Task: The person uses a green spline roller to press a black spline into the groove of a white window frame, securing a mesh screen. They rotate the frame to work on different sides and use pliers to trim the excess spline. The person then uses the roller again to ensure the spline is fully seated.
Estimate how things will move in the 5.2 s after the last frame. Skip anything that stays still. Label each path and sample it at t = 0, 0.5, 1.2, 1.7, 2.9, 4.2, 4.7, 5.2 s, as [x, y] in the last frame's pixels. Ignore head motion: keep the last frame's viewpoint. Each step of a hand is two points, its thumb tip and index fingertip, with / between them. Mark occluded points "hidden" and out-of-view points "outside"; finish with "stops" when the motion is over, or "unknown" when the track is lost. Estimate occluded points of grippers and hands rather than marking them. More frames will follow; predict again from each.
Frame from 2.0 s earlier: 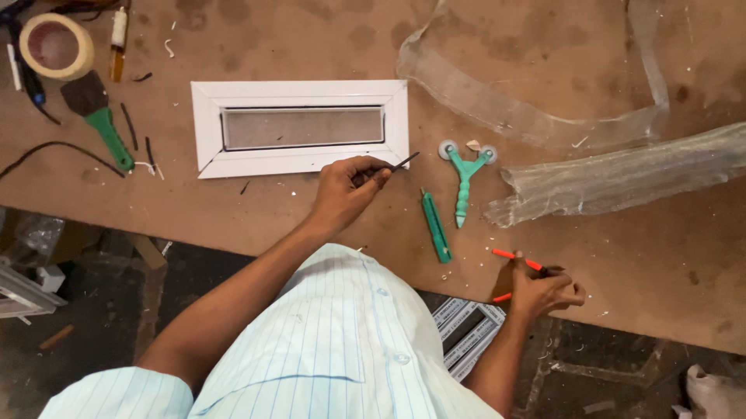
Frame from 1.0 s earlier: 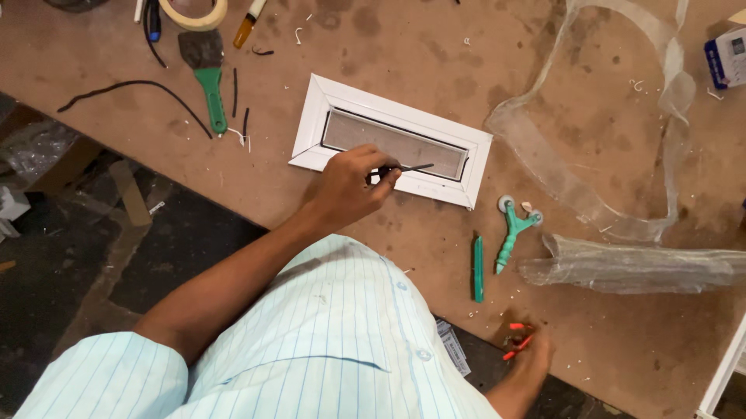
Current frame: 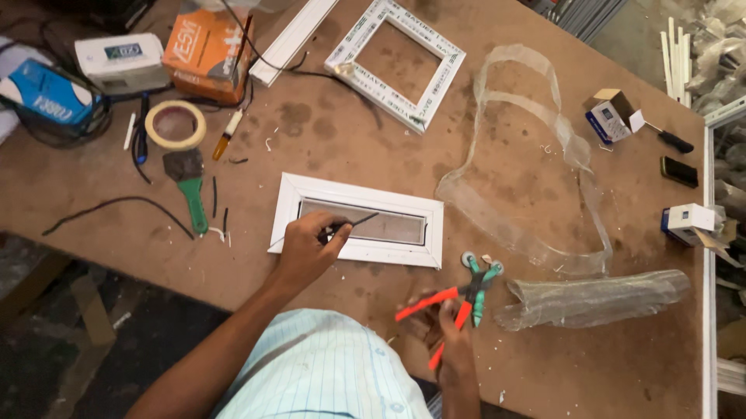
red-handled pliers: [458, 305] [386, 248] [375, 240] [369, 243] [367, 244] [302, 254] [280, 272] [293, 281]
short black spline piece: [356, 222] [364, 213] [350, 217] [345, 214] [337, 220] [199, 199] [192, 187] [192, 187]
left hand: [349, 228]/[346, 221] [356, 223]/[352, 214] [344, 225]/[339, 216] [338, 222]/[335, 213] [332, 225]/[329, 219] [202, 204]/[195, 201] [230, 232]/[224, 203] [243, 237]/[247, 231]
right hand: [448, 302]/[427, 296] [380, 257]/[377, 246] [367, 248]/[370, 238] [362, 245]/[369, 235] [356, 248]/[364, 249] [288, 267]/[296, 266] [286, 291]/[284, 256] [300, 276]/[308, 244]

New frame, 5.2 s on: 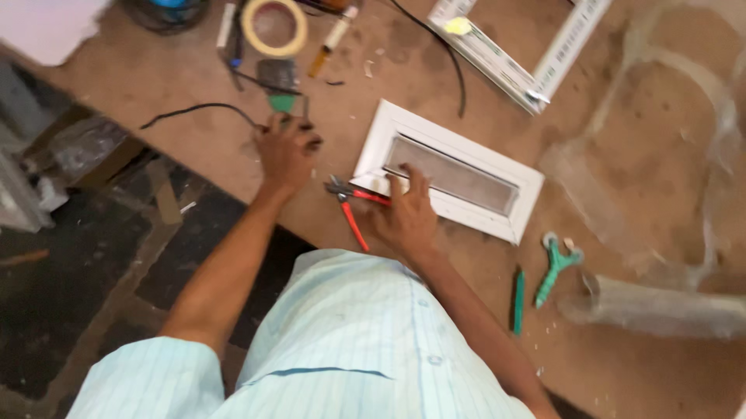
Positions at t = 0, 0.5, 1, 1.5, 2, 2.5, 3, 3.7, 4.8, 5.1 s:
green Y-shaped spline roller: [555, 267] [555, 267] [551, 265] [577, 295] [588, 276] [579, 262] [567, 260] [562, 260] [547, 227] [552, 223]
left hand: [313, 149]/[317, 143] [371, 146]/[374, 142] [511, 202]/[514, 205] [505, 200]/[511, 207] [515, 202]/[531, 197] [512, 208]/[514, 206] [518, 211]/[521, 209] [515, 213]/[519, 208] [501, 220]/[543, 190] [503, 220]/[540, 189]
right hand: [373, 209]/[388, 175] [545, 267]/[577, 265] [527, 277]/[543, 274] [557, 302]/[563, 295] [567, 285]/[568, 283] [559, 271]/[560, 275] [548, 269]/[553, 267] [537, 263]/[547, 262] [525, 232]/[531, 229] [531, 227]/[533, 227]

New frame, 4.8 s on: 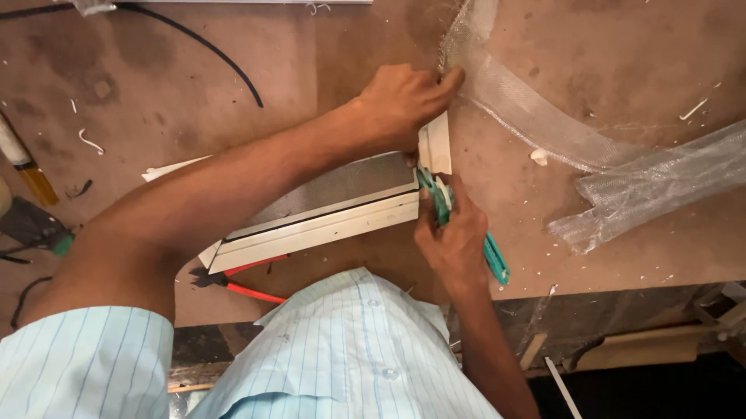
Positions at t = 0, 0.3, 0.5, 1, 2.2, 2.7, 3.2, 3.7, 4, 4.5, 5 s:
white window frame with mesh screen: [312, 190] [312, 190] [319, 195] [314, 198] [306, 190] [298, 197] [297, 204] [292, 207] [278, 207] stops
green Y-shaped spline roller: [439, 198] [442, 192] [439, 193] [440, 191] [440, 199] [430, 182] [435, 173] [430, 156] [434, 192] [431, 151] [429, 149]
left hand: [405, 162]/[452, 69] [407, 161]/[444, 74] [410, 150]/[447, 78] [428, 145]/[439, 96] [420, 124]/[424, 108] [419, 117]/[426, 97] [420, 108]/[427, 78] [417, 97]/[417, 80] [428, 79]/[424, 62] [410, 89]/[408, 61] [412, 80]/[402, 54]
right hand: [426, 193]/[436, 177] [428, 187]/[435, 179] [427, 186]/[435, 190] [425, 186]/[436, 186] [427, 187]/[437, 192] [425, 179]/[435, 176] [422, 160]/[442, 164] [427, 137]/[434, 146] [430, 152]/[436, 159] [429, 134]/[436, 145] [422, 121]/[426, 130]

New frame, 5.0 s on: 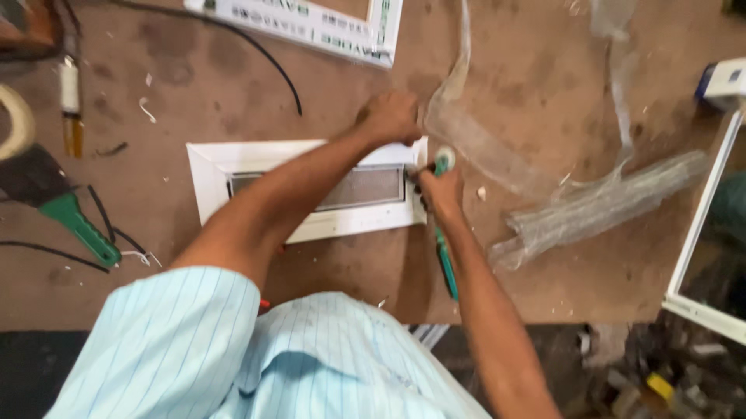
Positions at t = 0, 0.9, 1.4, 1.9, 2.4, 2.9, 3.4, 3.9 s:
white window frame with mesh screen: [315, 190] [311, 205] [307, 208] [268, 238] [192, 294] outside outside outside
green Y-shaped spline roller: [439, 169] [556, 326] [550, 304] [546, 322] stops
left hand: [414, 142]/[408, 126] [203, 237]/[172, 228] [200, 228]/[175, 224] [177, 254]/[135, 222] [141, 300]/[142, 254] [96, 412]/[95, 326] outside/[196, 400] outside
right hand: [417, 172]/[419, 180] [570, 288]/[571, 288] [544, 261]/[595, 286] [411, 208]/[428, 192] [373, 220]/[376, 214] [371, 241]/[372, 219] [426, 234]/[429, 215] [452, 226]/[452, 207]

